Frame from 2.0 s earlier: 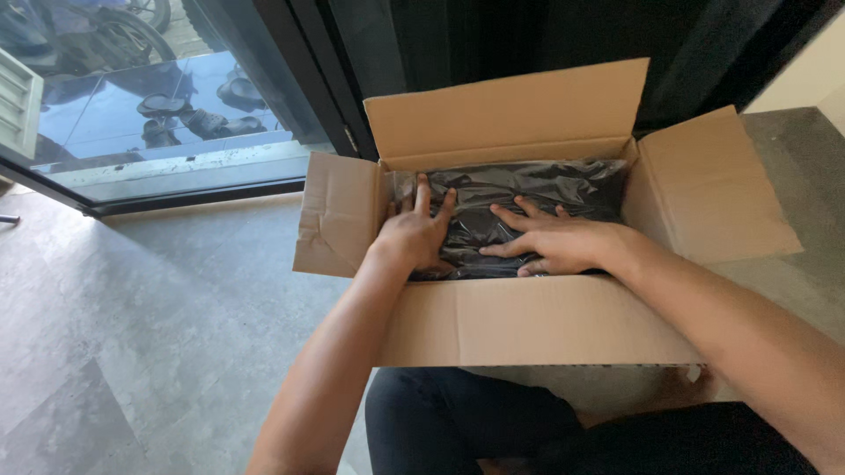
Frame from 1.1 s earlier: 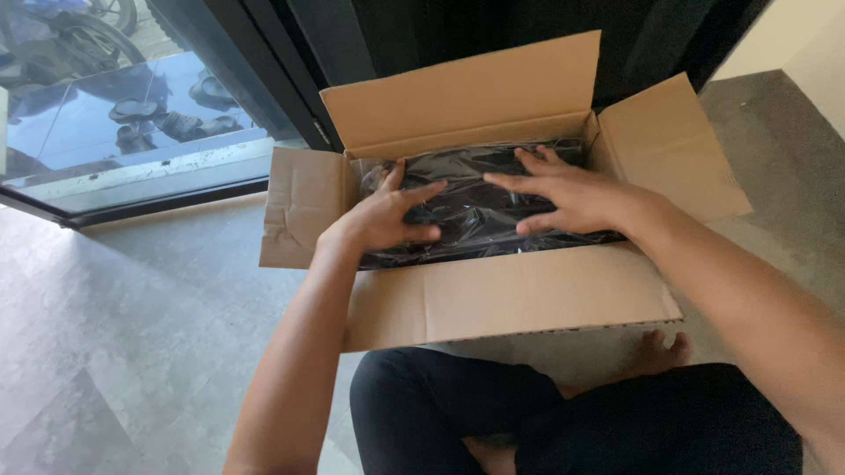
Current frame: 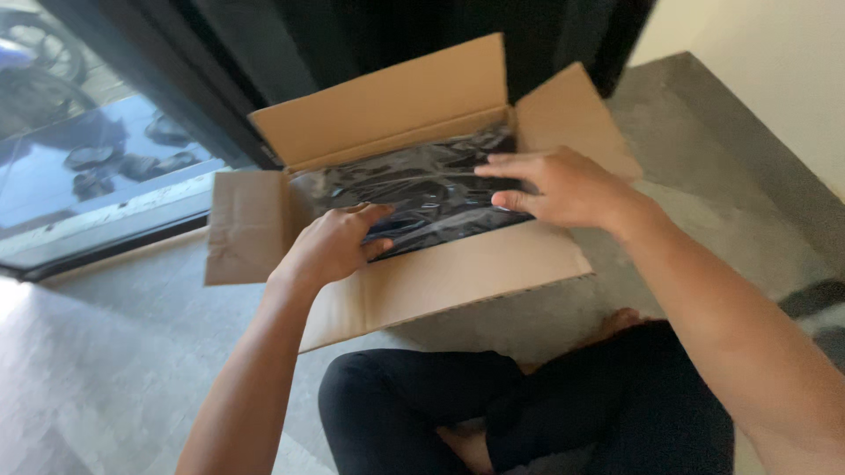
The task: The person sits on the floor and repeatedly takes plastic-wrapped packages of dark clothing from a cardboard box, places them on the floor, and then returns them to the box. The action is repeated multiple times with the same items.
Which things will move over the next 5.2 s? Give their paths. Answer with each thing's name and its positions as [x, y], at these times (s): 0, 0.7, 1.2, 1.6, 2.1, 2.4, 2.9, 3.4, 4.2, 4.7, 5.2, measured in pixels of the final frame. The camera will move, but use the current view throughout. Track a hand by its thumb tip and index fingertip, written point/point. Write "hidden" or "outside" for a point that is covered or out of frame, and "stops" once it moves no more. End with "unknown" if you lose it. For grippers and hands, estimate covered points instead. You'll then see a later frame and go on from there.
narrow folded dark garment in clear zip bag: hidden outside outside outside outside outside outside [844, 457] outside outside [511, 161]
left hand: [393, 252]/[393, 218] [836, 366]/[835, 340] [786, 383]/[746, 332] [757, 379]/[734, 344] [807, 370]/[765, 366] [742, 375]/[755, 373] [796, 376]/[762, 364] [773, 370]/[752, 347] [830, 344]/outside [744, 195]/[756, 156] [344, 162]/[354, 143]
right hand: [495, 203]/[483, 179] outside outside outside outside outside outside outside outside outside [655, 126]/[669, 94]

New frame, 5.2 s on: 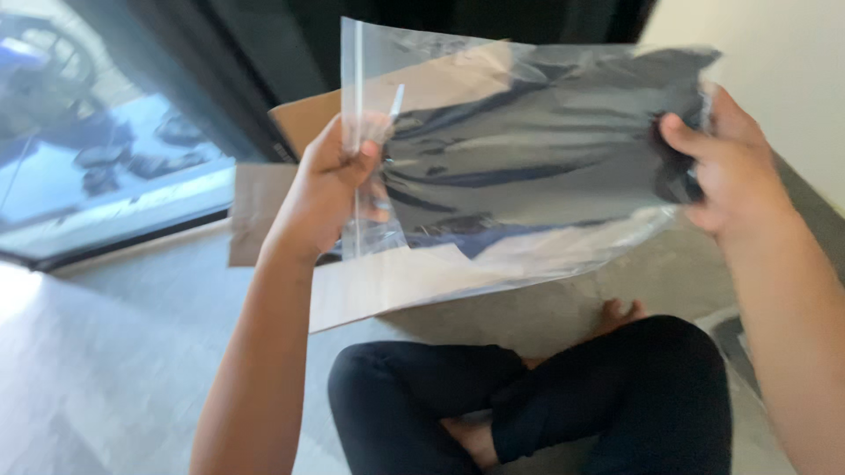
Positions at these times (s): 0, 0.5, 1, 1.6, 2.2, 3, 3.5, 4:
narrow folded dark garment in clear zip bag: [528, 156] [447, 185] [444, 191] [440, 196] stops
left hand: [379, 150]/[386, 134] [331, 198]/[321, 182] [407, 235]/[390, 175] [410, 259]/[403, 193] [413, 225]/[408, 173] [406, 264]/[410, 204] [403, 249]/[422, 228] [416, 224]/[424, 204]
right hand: [662, 127]/[674, 98] [513, 141]/[529, 114] [470, 188]/[467, 123] [468, 243]/[448, 188] [484, 239]/[452, 177] [487, 240]/[456, 187] [481, 239]/[455, 232] [595, 203]/[575, 179]

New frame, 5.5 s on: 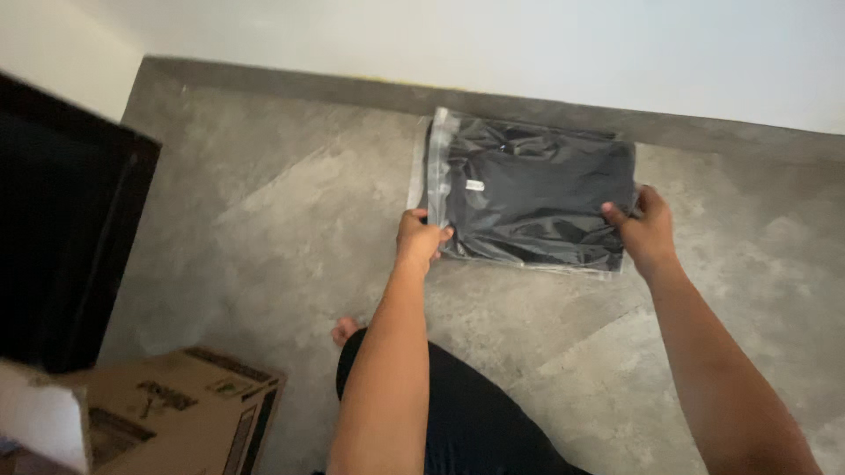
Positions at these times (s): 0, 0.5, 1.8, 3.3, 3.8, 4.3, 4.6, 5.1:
bagged dark garment with white label: [535, 193] [522, 205] [510, 203] [502, 203] [290, 283] [277, 302] [284, 298] outside
left hand: [450, 239]/[427, 225] [432, 224]/[434, 219] [430, 225]/[431, 219] [416, 231]/[418, 227] [265, 336]/[261, 347] [247, 337]/[239, 315] [226, 311]/[215, 277] outside
right hand: [602, 211]/[623, 197] [455, 166]/[437, 161] [439, 170]/[441, 166] [436, 142]/[423, 132] [379, 215]/[395, 196] [366, 237]/[367, 212] [392, 220]/[385, 190] [297, 184]/[270, 120]

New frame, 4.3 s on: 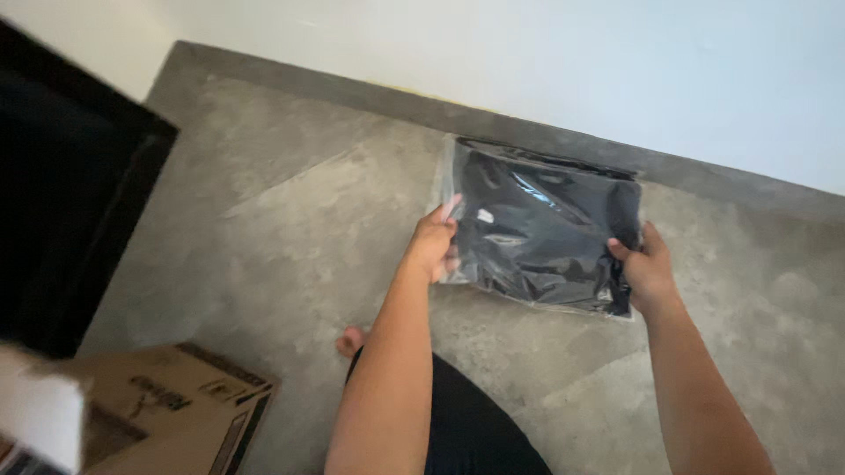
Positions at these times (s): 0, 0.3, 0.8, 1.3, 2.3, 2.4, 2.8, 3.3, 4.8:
bagged dark garment with white label: [545, 231] [582, 235] [632, 149] [281, 166] [320, 196] [326, 198] [316, 205] [323, 210] [321, 215]
left hand: [455, 230]/[458, 211] [489, 203]/[502, 175] [522, 119]/[542, 65] [134, 280]/[106, 193] [295, 281]/[305, 274] [298, 280]/[307, 277] [284, 272]/[287, 275] [290, 288]/[283, 206] [309, 290]/[312, 253]
right hand: [608, 246]/[621, 229] [646, 254]/[661, 228] [716, 172]/[743, 113] [395, 89]/[409, 30] [404, 230]/[392, 225] [420, 233]/[412, 227] [403, 216]/[407, 217] [408, 237]/[339, 190] [397, 258]/[353, 240]

